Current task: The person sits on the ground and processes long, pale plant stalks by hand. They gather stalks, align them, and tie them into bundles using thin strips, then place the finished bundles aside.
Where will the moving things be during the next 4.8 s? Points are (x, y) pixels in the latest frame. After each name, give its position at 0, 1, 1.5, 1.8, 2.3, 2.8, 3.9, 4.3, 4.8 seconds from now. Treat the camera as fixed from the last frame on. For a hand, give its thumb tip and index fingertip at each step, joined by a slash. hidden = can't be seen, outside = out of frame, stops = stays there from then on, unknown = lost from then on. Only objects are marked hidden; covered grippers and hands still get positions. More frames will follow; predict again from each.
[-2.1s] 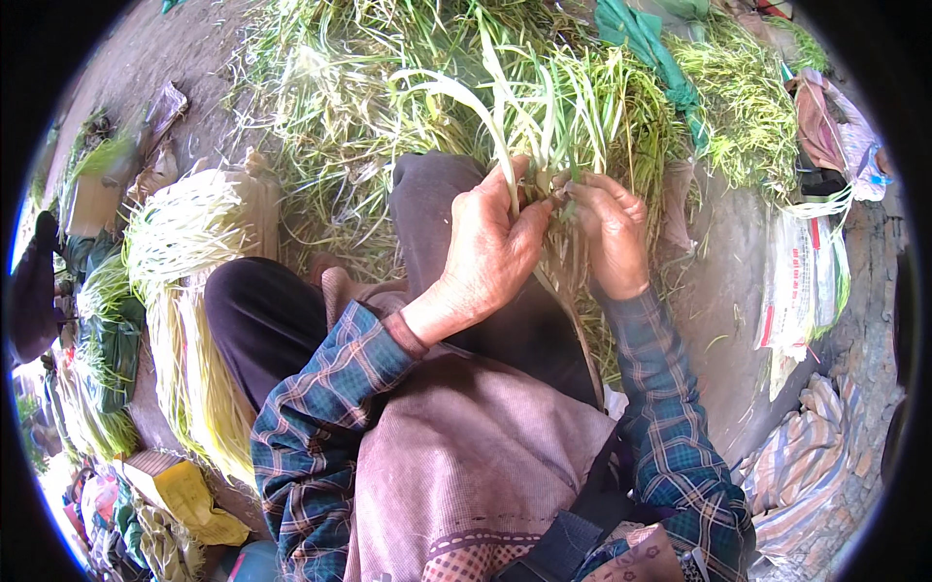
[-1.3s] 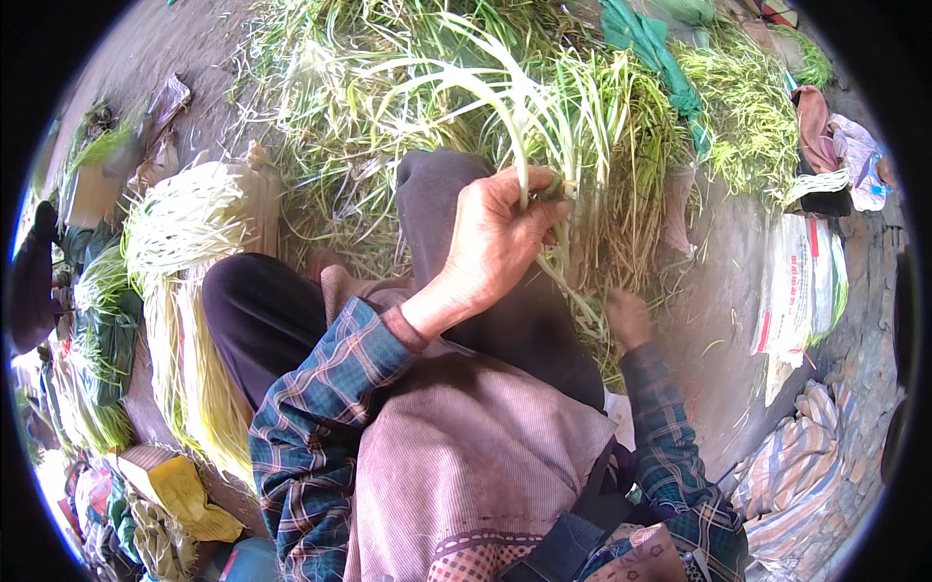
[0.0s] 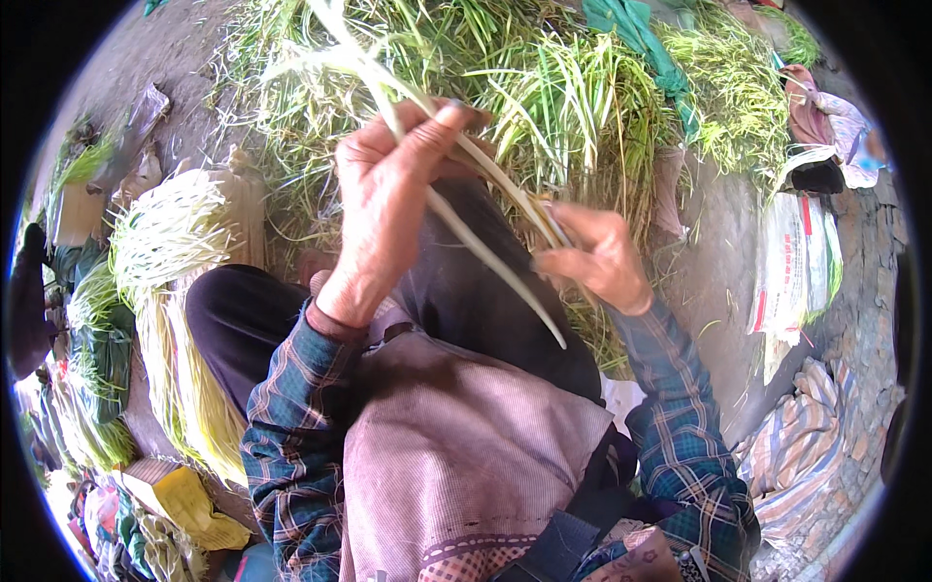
bunch of pale peeled stalks: (415, 145) (424, 158) (442, 147) (442, 148) (473, 161) (488, 164) (514, 163) (518, 161) (507, 161)
leafy green stalk: hidden hidden (596, 146) (599, 166) (615, 198) (629, 188) (557, 170) (552, 162) (551, 160)
left hand: (452, 111)/(468, 113) (443, 92)/(472, 95) (482, 108)/(503, 113) (481, 103)/(503, 111) (519, 125)/(534, 142) (535, 143)/(538, 155) (564, 184)/(571, 175) (560, 166)/(566, 173) (555, 169)/(558, 152)
right hand: (541, 264)/(532, 231) (627, 259)/(634, 245) (597, 177)/(602, 173) (613, 202)/(617, 203) (624, 245)/(630, 254) (636, 244)/(627, 243) (641, 175)/(633, 152) (575, 156)/(575, 146) (637, 253)/(646, 241)

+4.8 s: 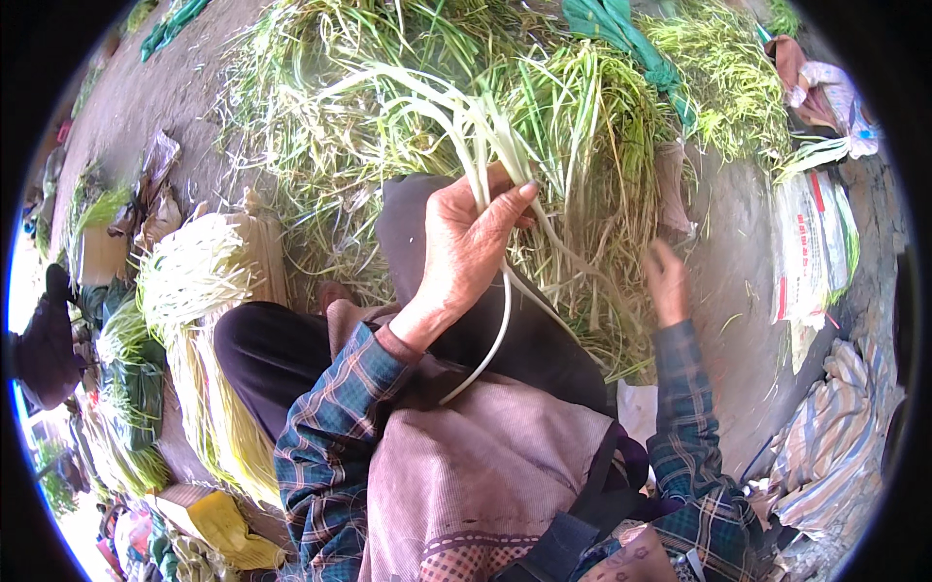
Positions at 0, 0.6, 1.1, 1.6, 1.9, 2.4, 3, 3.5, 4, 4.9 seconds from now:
bunch of pale peeled stalks: (484, 189) (482, 201) (436, 199) (415, 180) (466, 183) (356, 180) (452, 199) (463, 193) (485, 193) (493, 171)
leafy green stalk: (524, 182) (520, 186) (519, 207) hidden hidden hidden hidden hidden hidden hidden
leafy green stalk: hidden hidden hidden hidden hidden hidden (584, 146) (619, 122) (605, 212) (511, 184)
left hand: (528, 190)/(532, 172) (526, 208)/(520, 166) (478, 170)/(475, 157) (455, 160)/(451, 149) (496, 177)/(506, 177) (386, 138)/(406, 119) (501, 170)/(524, 173) (524, 174)/(542, 181) (547, 186)/(552, 193) (552, 203)/(548, 197)
right hand: (641, 257)/(649, 244) (538, 180)/(526, 171) (636, 323)/(639, 321) (608, 224)/(576, 192) (539, 263)/(529, 251) (630, 271)/(634, 264) (575, 184)/(583, 189) (629, 152)/(625, 152) (591, 253)/(589, 243) (581, 224)/(587, 235)

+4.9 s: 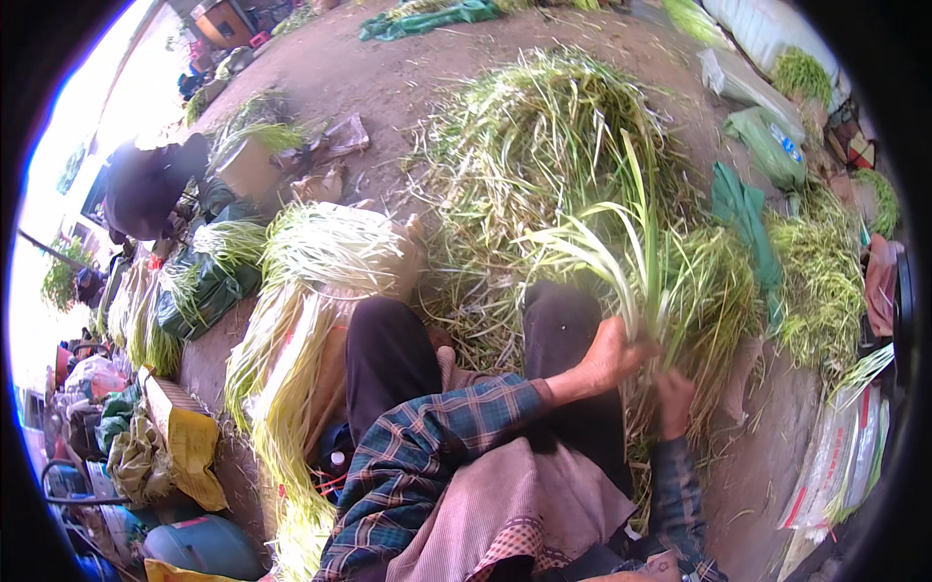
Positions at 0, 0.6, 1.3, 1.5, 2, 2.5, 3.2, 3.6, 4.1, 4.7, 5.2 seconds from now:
bunch of pale peeled stalks: (626, 308) (615, 310) (622, 313) (622, 313) (622, 309) (625, 315) (622, 319) (613, 311) (603, 316) (605, 324) (625, 320)
leafy green stalk: (651, 317) (671, 352) (688, 362) (686, 364) (677, 367) (681, 365) (675, 371) (662, 366) (680, 356) hidden hidden
left hand: (655, 347)/(654, 342) (656, 334)/(654, 336) (646, 351)/(646, 349) (646, 347)/(643, 350) (647, 343)/(641, 351) (656, 348)/(648, 352) (659, 345)/(655, 349) (649, 328)/(647, 338) (640, 309)/(639, 320) (636, 307)/(640, 311) (664, 323)/(671, 333)
right hand: (661, 377)/(662, 388) (672, 473)/(681, 469) (641, 375)/(637, 364) (646, 368)/(643, 356) (747, 371)/(739, 361) (639, 382)/(638, 371) (644, 411)/(645, 401) (659, 434)/(663, 420) (665, 519)/(666, 521) (782, 243)/(796, 229) (688, 366)/(690, 372)

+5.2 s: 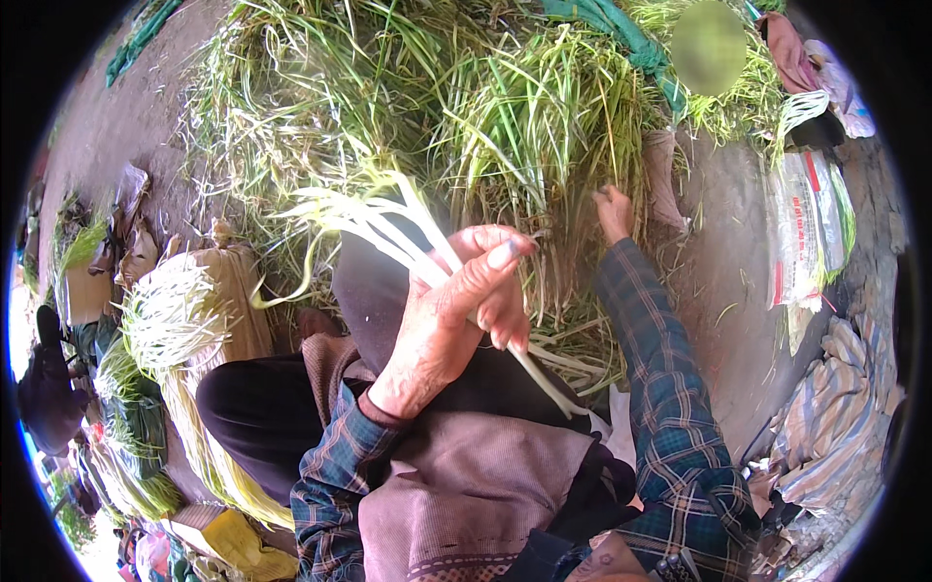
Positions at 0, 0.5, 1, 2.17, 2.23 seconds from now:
bunch of pale peeled stalks: (437, 269) (449, 255) (463, 259) (475, 236) (474, 236)
leafy green stalk: hidden (638, 175) (593, 219) (530, 233) (531, 228)
left hand: (507, 241)/(531, 239) (516, 240)/(533, 242) (523, 239)/(536, 241) (548, 255)/(545, 249) (544, 255)/(542, 245)
right hand: (594, 192)/(599, 197) (640, 176)/(638, 176) (595, 259)/(591, 245) (571, 230)/(567, 211) (572, 238)/(570, 228)

